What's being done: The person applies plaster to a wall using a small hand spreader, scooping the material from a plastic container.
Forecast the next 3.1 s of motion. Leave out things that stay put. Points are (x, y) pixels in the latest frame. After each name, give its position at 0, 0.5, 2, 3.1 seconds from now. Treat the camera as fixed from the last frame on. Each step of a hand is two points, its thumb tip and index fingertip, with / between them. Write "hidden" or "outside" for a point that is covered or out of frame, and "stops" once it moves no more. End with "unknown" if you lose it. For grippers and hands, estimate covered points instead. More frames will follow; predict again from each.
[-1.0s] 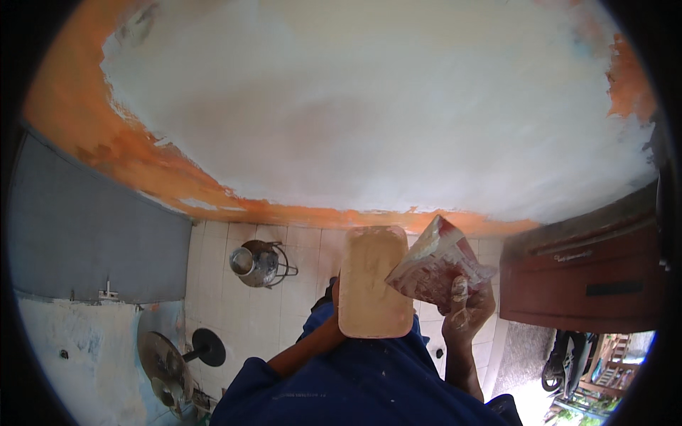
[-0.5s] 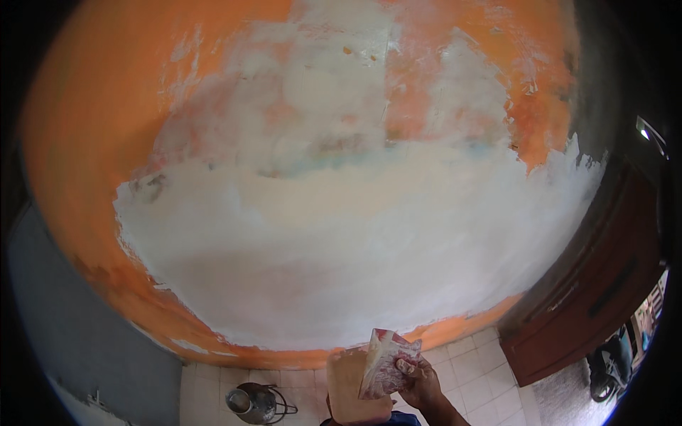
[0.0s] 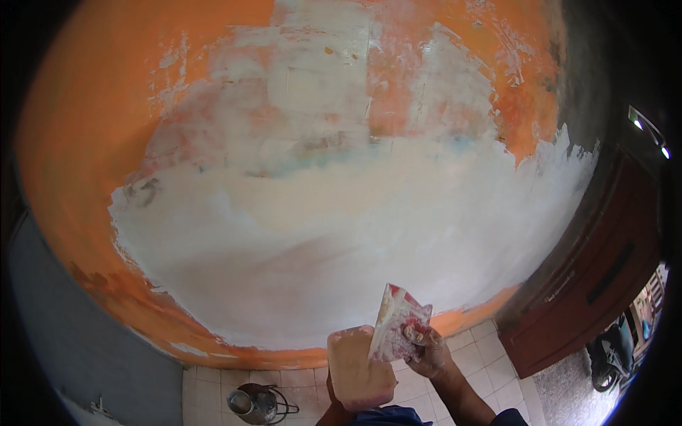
plastic container of plaster: (359, 368) (354, 364) (340, 361) (333, 364)
red plaster-covered hand spreader: (399, 324) (414, 120) (386, 144) (380, 129)
left hand: (379, 370)/(380, 354) (381, 377)/(378, 361) (373, 372)/(367, 358) (344, 370)/(352, 362)
right hand: (408, 333)/(403, 323) (428, 147)/(421, 109) (385, 170)/(374, 140) (381, 155)/(372, 124)

